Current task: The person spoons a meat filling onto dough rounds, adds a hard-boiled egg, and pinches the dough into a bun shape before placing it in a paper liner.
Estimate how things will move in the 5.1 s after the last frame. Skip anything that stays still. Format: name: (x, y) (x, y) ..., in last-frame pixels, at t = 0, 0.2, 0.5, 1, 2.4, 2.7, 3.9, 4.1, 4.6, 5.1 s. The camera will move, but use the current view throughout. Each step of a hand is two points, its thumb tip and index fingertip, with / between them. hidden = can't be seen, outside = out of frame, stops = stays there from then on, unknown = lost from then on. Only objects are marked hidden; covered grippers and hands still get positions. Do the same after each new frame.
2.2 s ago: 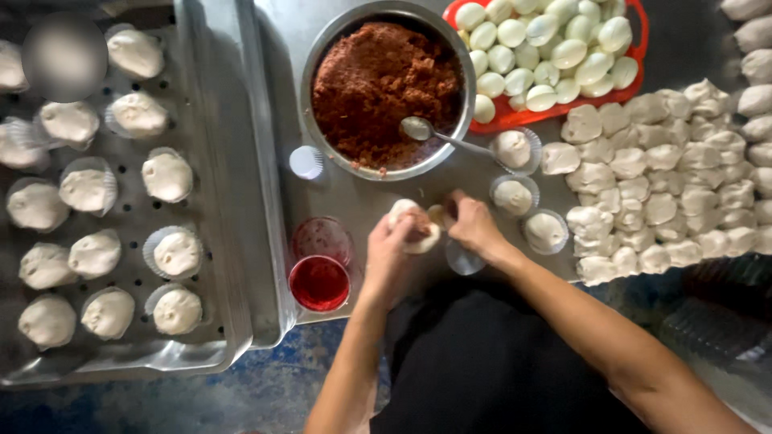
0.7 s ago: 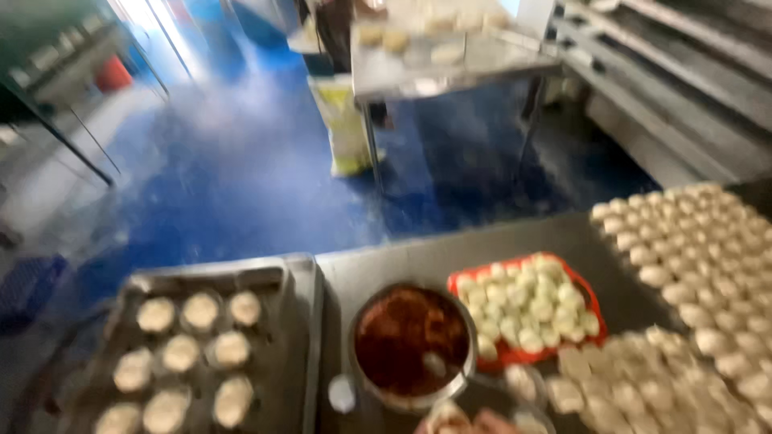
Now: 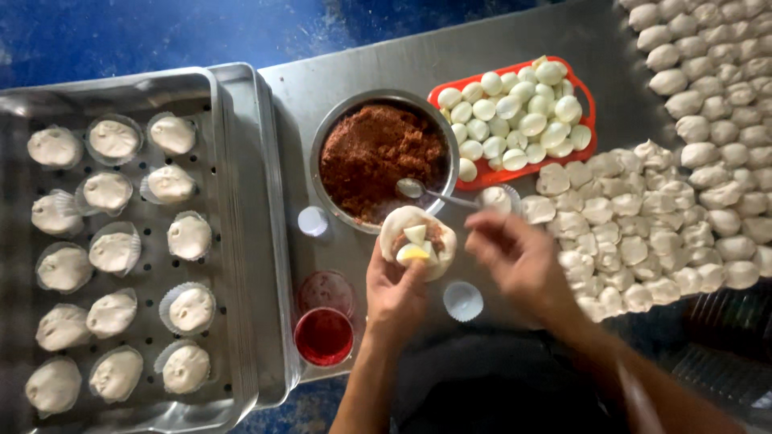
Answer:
dough bun filled with meat and egg: (417, 242) (418, 235) (425, 246) (439, 260) (444, 239) (452, 235) (438, 254) (440, 249) (435, 310) (437, 311)
boiled egg pieces: (415, 246) (424, 243) (434, 255) (440, 262) hidden hidden hidden hidden hidden hidden
left hand: (423, 261)/(410, 222) (434, 261)/(417, 224) (437, 271)/(427, 235) (444, 275)/(444, 241) (446, 263)/(436, 211) (429, 249)/(443, 220) (420, 260)/(439, 219) (435, 262)/(443, 225) (435, 315)/(441, 285) (410, 318)/(401, 298)
right hand: (466, 246)/(462, 226) (454, 259)/(458, 244) (464, 253)/(461, 245) (472, 270)/(476, 252) (465, 260)/(465, 241) (466, 250)/(469, 234) (465, 261)/(465, 246) (467, 253)/(466, 233) (458, 316)/(457, 303) (445, 331)/(434, 297)

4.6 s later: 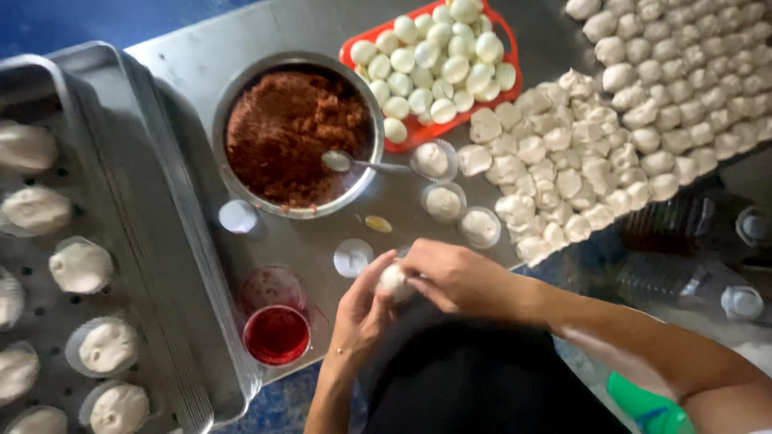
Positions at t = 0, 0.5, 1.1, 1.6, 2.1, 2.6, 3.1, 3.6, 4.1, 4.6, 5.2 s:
dough bun filled with meat and egg: (394, 281) (394, 283) (341, 298) (447, 246) (472, 249) stops
white dough round for a bun: (474, 159) (474, 159) (474, 159) (474, 159) (482, 155) (414, 287) (382, 281) (395, 310) (352, 290) (269, 250) (358, 268)
metal spoon: (368, 165) (368, 165) (368, 165) (368, 165) (368, 165) (368, 165) (368, 165) (368, 165) (359, 175) (350, 195) (350, 195)
steel bowl of meat filling: (298, 135) (298, 135) (298, 135) (298, 135) (298, 135) (298, 135) (298, 135) (298, 135) (298, 135) (279, 155) (290, 148)
red tray of boiled eggs: (431, 69) (431, 69) (431, 69) (431, 69) (431, 69) (431, 69) (431, 69) (431, 69) (431, 69) (449, 83) (450, 80)
white paper liner: (353, 257) (353, 257) (350, 279) (347, 297) (357, 277) stops
white paper liner: hidden hidden hidden (442, 251) (472, 252) stops
left hand: (389, 289)/(391, 257) (369, 296)/(358, 276) (299, 296)/(332, 273) (334, 286)/(339, 274) (351, 269)/(317, 255) (353, 230)/(394, 193) (311, 252)/(355, 183) (399, 302)/(409, 280) (338, 281)/(346, 273) (251, 256)/(260, 252) (332, 266)/(347, 257)
right hand: (411, 285)/(408, 272) (405, 301)/(388, 269) (353, 315)/(332, 289) (452, 263)/(454, 232) (480, 160)/(480, 139) (413, 276)/(412, 268) (339, 264)/(379, 162) (424, 301)/(419, 289) (372, 142)/(389, 131) (356, 148)/(353, 132) (537, 31)/(526, 40)

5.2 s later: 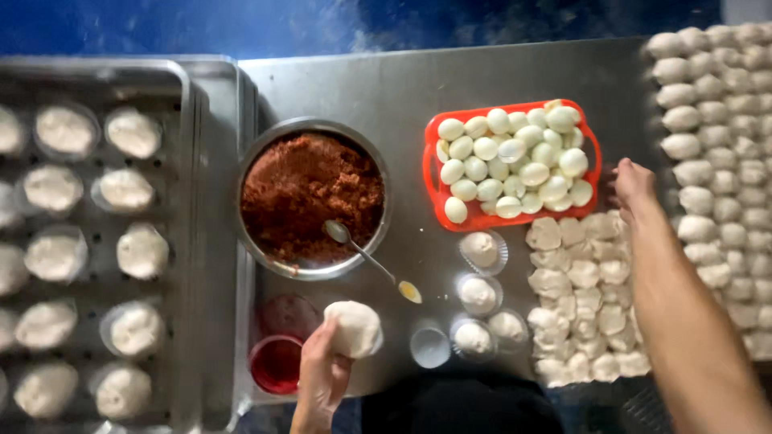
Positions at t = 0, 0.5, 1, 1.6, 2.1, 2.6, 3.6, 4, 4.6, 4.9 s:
white dough round for a bun: (353, 328) (424, 329) (338, 330) (321, 305) (318, 306) (278, 270) (279, 269) (297, 279) (320, 293) (355, 324)
metal spoon: (364, 254) (364, 254) (381, 244) (366, 258) (364, 254) (341, 256) (369, 283) (337, 277) (385, 254) (384, 241)
red tray of boiled eggs: (511, 164) (465, 166) (482, 171) stops
boiled egg wedge: (409, 291) (409, 291) (409, 291) (409, 291) (409, 291) hidden hidden hidden hidden (436, 303)
left hand: (330, 320)/(348, 312) (399, 323)/(413, 313) (325, 319)/(342, 308) (314, 293)/(330, 281) (303, 293)/(326, 283) (254, 259)/(276, 254) (257, 267)/(277, 245) (268, 276)/(287, 254) (302, 289)/(315, 273) (350, 325)/(357, 301)
right hand: (615, 149)/(601, 152) (552, 170)/(544, 159) (405, 245)/(417, 229) (389, 268)/(374, 259) (380, 264)/(370, 258) (366, 268)/(353, 253) (387, 305)/(369, 280) (365, 295)/(350, 287) (407, 267)/(406, 243) (437, 300)/(446, 286)

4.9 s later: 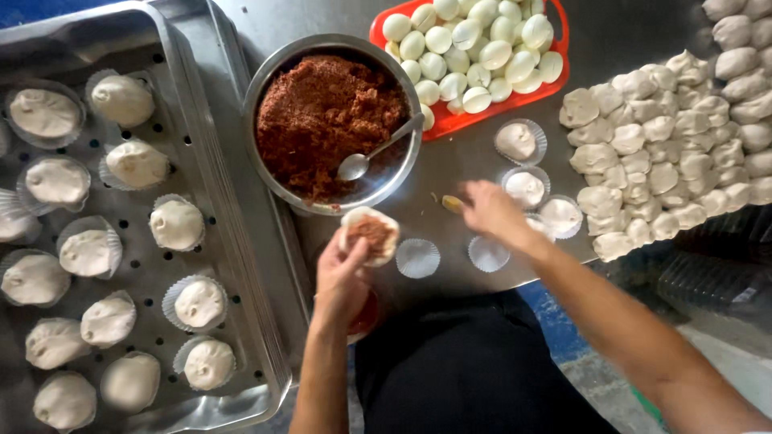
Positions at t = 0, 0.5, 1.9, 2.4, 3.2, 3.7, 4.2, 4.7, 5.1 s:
white dough round for a bun: (369, 235) (412, 226) (417, 222) (419, 230) (416, 239) (409, 232) (418, 229) (427, 243) (434, 249)
boiled egg wedge: (452, 204) (442, 206) (429, 231) (439, 240) (421, 236) (411, 234) (424, 234) (434, 246) (442, 250)
left hand: (366, 239)/(368, 217) (400, 218)/(411, 207) (416, 226)/(420, 200) (424, 235)/(427, 211) (412, 246)/(424, 211) (397, 235)/(401, 205) (410, 242)/(403, 204) (418, 245)/(421, 213) (428, 247)/(434, 222)
right hand: (452, 201)/(459, 186) (447, 208)/(452, 199) (441, 251)/(430, 217) (447, 249)/(436, 227) (444, 247)/(420, 225) (455, 248)/(448, 227) (450, 245)/(458, 217) (456, 245)/(452, 217) (457, 254)/(451, 228)

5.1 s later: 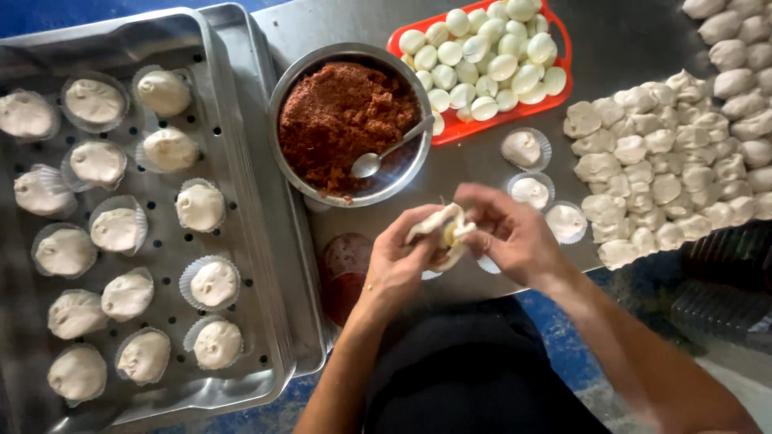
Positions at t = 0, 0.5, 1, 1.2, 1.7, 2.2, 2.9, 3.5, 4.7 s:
white dough round for a bun: (442, 235) (429, 231) (430, 206) (434, 204) (417, 206) (418, 208) (424, 216) (410, 212) (406, 224)
boiled egg wedge: (450, 233) (436, 228) (439, 208) (436, 206) hidden hidden hidden hidden hidden
left hand: (436, 233)/(443, 210) (412, 201)/(439, 205) (386, 179)/(419, 181) (410, 204)/(416, 184) (413, 204)/(410, 179) (413, 212)/(410, 189) (421, 228)/(418, 191) (400, 225)/(384, 175) (367, 228)/(380, 186)
right hand: (463, 240)/(458, 216) (451, 228)/(447, 213) (448, 209)/(442, 197) (449, 211)/(446, 197) (434, 220)/(433, 205) (434, 228)/(436, 186) (434, 232)/(429, 202) (425, 226)/(423, 210) (422, 233)/(424, 222)

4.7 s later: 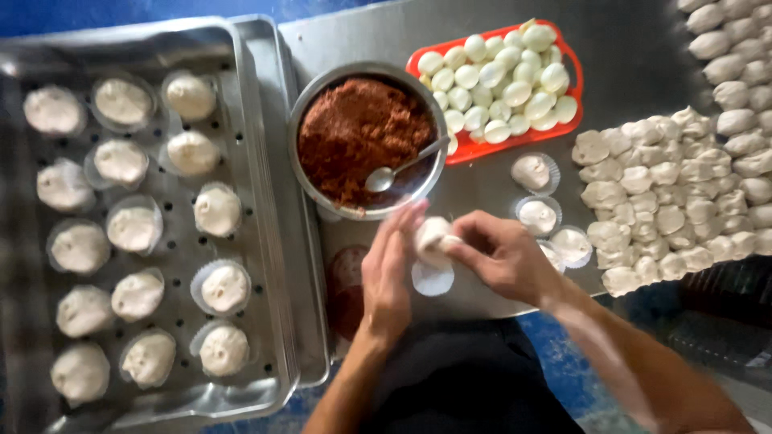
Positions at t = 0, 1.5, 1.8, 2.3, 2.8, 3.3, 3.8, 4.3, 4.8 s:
white dough round for a bun: (434, 240) (427, 250) (432, 258) (450, 253) (443, 268) (410, 274) (444, 254) (584, 123) (581, 93)
white paper liner: (433, 277) (433, 277) (433, 277) (433, 277) (433, 277) (415, 278) (457, 253) (593, 120) (581, 94)
crumpled white paper liner: hidden hidden hidden hidden hidden hidden (429, 259) (414, 264) (414, 264)
left hand: (401, 242)/(413, 202) (395, 254)/(420, 228) (410, 256)/(430, 232) (464, 237)/(480, 230) (400, 237)/(392, 223) (397, 247)/(427, 255) (430, 231)/(444, 221) (566, 174)/(545, 167) (558, 189)/(549, 187)
right hand: (448, 249)/(449, 239) (434, 269)/(430, 251) (435, 280)/(432, 262) (490, 269)/(489, 255) (472, 288)/(466, 256) (441, 287)/(430, 262) (494, 266)/(490, 229) (648, 113)/(673, 86) (571, 144)/(566, 134)

